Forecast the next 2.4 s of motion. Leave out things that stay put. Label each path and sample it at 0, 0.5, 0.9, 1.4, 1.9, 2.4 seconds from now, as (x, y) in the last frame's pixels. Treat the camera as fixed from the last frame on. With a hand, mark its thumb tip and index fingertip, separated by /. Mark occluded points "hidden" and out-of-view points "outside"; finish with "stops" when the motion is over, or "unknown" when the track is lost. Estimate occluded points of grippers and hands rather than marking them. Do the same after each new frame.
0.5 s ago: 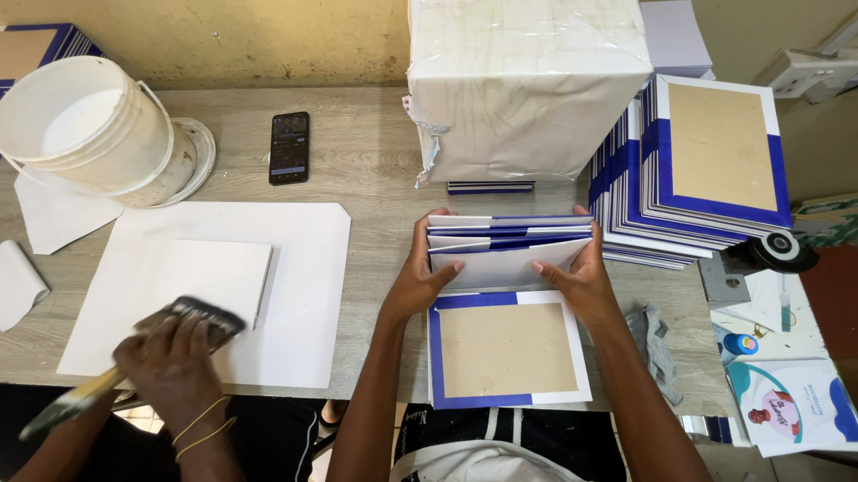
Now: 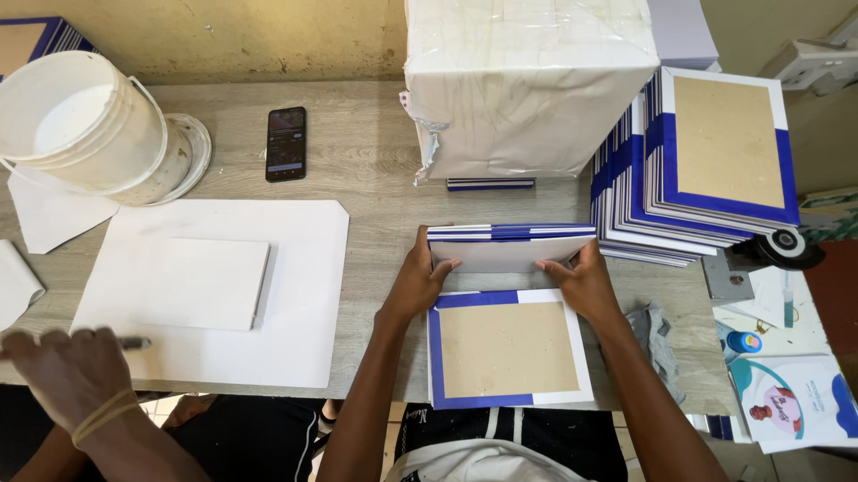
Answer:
bunch of white boards with blue edges: (511, 245) (510, 240) (497, 233) stops
brown cardboard covers with blue and white border: (508, 349) (508, 349) (508, 349) (508, 349) (506, 357) (511, 380)
left hand: (459, 256)/(445, 236) (461, 249)/(445, 230) (453, 230)/(431, 215) (429, 281)/(411, 272) (473, 393)/(424, 350) (471, 414)/(424, 370)
right hand: (546, 271)/(571, 243) (548, 260)/(571, 245) (540, 237)/(562, 220) (563, 304)/(581, 282) (573, 369)/(584, 344) (581, 398)/(592, 371)

